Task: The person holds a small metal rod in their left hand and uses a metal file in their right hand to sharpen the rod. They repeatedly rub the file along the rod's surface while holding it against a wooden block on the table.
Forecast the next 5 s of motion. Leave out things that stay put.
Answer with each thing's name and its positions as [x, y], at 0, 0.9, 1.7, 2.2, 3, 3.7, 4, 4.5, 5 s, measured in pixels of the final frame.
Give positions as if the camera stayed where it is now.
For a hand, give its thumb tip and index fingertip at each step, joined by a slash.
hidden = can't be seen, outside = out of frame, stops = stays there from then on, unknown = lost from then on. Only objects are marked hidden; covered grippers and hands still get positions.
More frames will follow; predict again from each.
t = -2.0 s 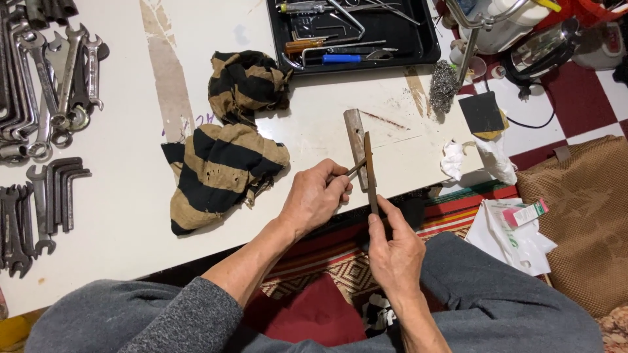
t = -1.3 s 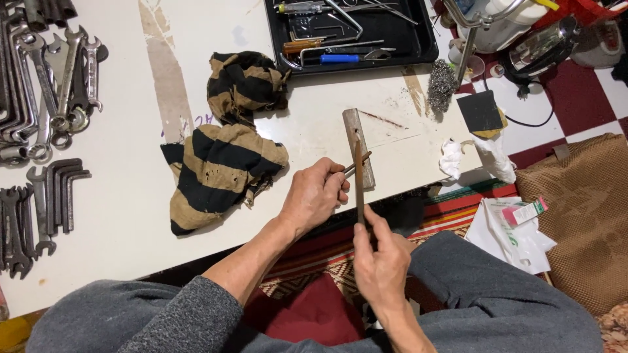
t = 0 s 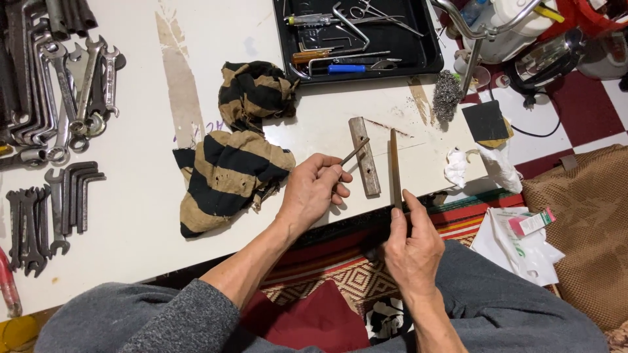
rusty flat metal file: [395, 180] [408, 154] [422, 141] [427, 145] [427, 145] [419, 140] [418, 141] [421, 145] [376, 176]
small thin metal rod: [350, 156] [334, 150] [333, 148] [326, 137] [332, 147] [346, 168] [346, 167] [349, 168] [351, 171]
wooden block with two holes: [365, 157] [365, 157] [365, 157] [373, 155] [351, 166] [352, 174] stops
left hand: [337, 169]/[344, 164] [322, 162]/[325, 159] [320, 160]/[323, 158] [314, 152]/[318, 149] [319, 159]/[321, 157] [329, 171]/[333, 171] stops
right hand: [398, 215]/[407, 191] [403, 177]/[408, 158] [425, 157]/[428, 149] [369, 174]/[390, 162] [354, 184]/[370, 160] [425, 161]/[431, 160] [419, 165]/[432, 162] [437, 166]/[437, 165] [391, 207]/[389, 190]

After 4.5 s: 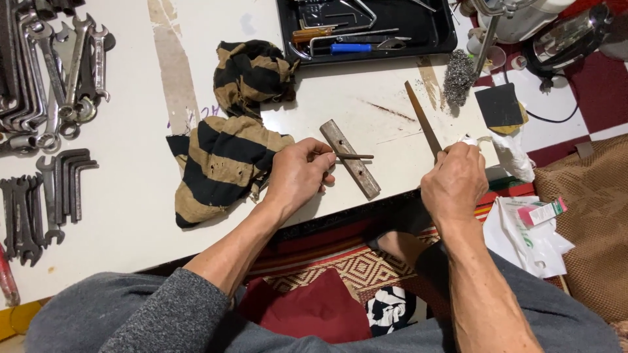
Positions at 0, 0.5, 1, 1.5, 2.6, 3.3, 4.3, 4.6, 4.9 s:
rusty flat metal file: [428, 131] [378, 165] [370, 173] [368, 175] [379, 178] [383, 178] [400, 186] [382, 163] [386, 143]
left hand: [332, 157]/[334, 155] [334, 157]/[333, 156] [334, 159]/[335, 160] [335, 158]/[335, 160] [337, 159]/[336, 162] [338, 161]/[335, 164] [339, 169]/[336, 172] [344, 178]/[339, 177] [343, 176]/[344, 174]
right hand: [444, 154]/[445, 154] [393, 197]/[392, 179] [385, 200]/[381, 185] [384, 203]/[382, 187] [392, 207]/[390, 191] [396, 210]/[394, 194] [391, 223]/[400, 208] [358, 195]/[382, 184] [375, 170]/[389, 159]

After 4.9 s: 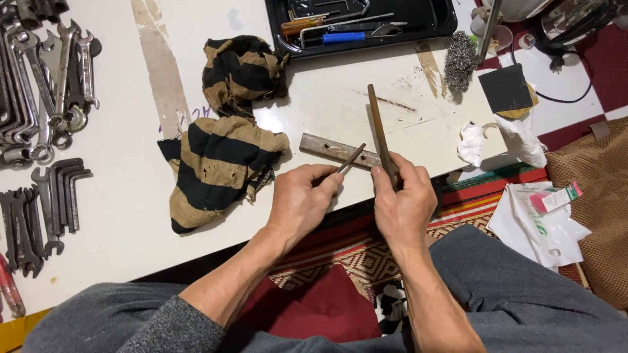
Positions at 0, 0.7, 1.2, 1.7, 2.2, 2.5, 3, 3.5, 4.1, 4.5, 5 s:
rusty flat metal file: [382, 142] [367, 169] [374, 169] [418, 132] [436, 123] [437, 122] [369, 184] [357, 185] stops
small thin metal rod: [348, 162] [350, 166] [351, 164] [371, 165] [385, 167] [384, 171] [347, 166] stops
left hand: [339, 180]/[340, 177] [342, 181]/[346, 183] [342, 181]/[348, 181] [350, 175]/[361, 173] [360, 177]/[365, 172] [362, 179]/[368, 176] [337, 177]/[344, 189] [330, 173]/[339, 183] [330, 175]/[342, 180] stops
right hand: [373, 170]/[386, 157] [372, 205]/[376, 184] [379, 203]/[384, 183] [418, 164]/[399, 155] [424, 163]/[415, 154] [423, 162]/[415, 153] [379, 225]/[381, 197] [364, 219]/[365, 194] [353, 222]/[358, 198] [353, 218]/[359, 194] [350, 217]/[357, 194]

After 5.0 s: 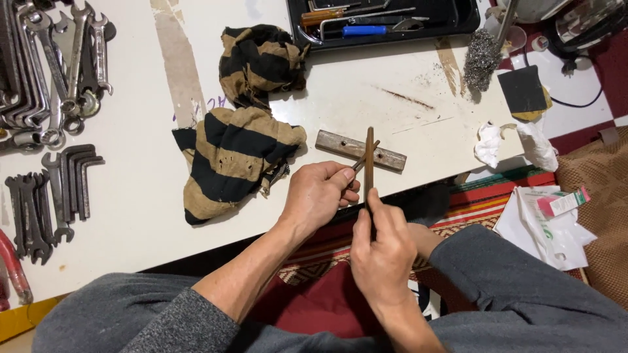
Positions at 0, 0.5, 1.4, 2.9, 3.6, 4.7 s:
right hand: [363, 214]/[372, 192] [362, 223]/[370, 201] [360, 224]/[365, 202] [358, 221]/[365, 199] [378, 215]/[383, 193] [371, 208]/[372, 192]

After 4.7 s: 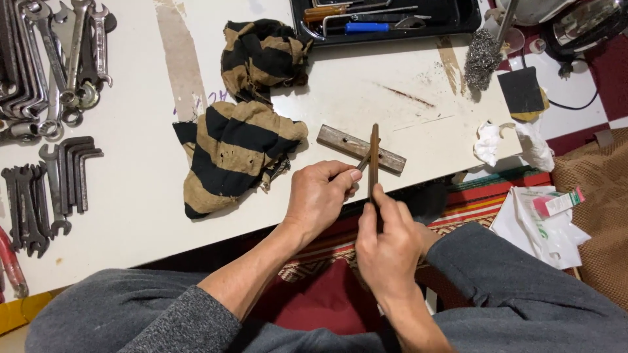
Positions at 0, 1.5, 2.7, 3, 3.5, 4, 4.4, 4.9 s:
rusty flat metal file: [373, 176] [377, 167] [383, 165] [381, 162] [383, 170] [372, 186] [368, 188] [366, 185]
left hand: [354, 172]/[357, 173] [358, 178]/[359, 177] stops
right hand: [370, 205]/[372, 189] [372, 195]/[373, 179] [378, 196]/[385, 175] [377, 192]/[383, 172] [379, 204]/[386, 183] [369, 221]/[376, 201] [365, 225]/[371, 206] [361, 224]/[369, 204]

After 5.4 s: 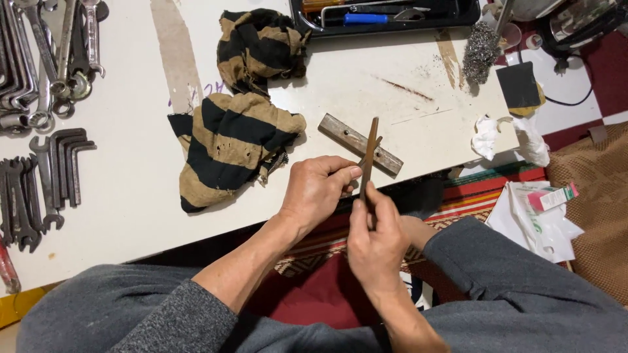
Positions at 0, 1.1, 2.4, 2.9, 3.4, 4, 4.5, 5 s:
rusty flat metal file: [367, 170] [371, 174] [374, 168] [369, 170] [376, 156] [371, 168] [367, 171] [378, 156]
small thin metal rod: [363, 162] [365, 167] [367, 167] [375, 156] [368, 162] [365, 165] [374, 151] [368, 161]
right hand: [359, 206]/[367, 186] [369, 210]/[375, 190] [369, 197]/[369, 183] [365, 199]/[366, 187] [371, 186]/[371, 173] [363, 200]/[363, 186] [363, 202]/[364, 187] [372, 183]/[375, 169]

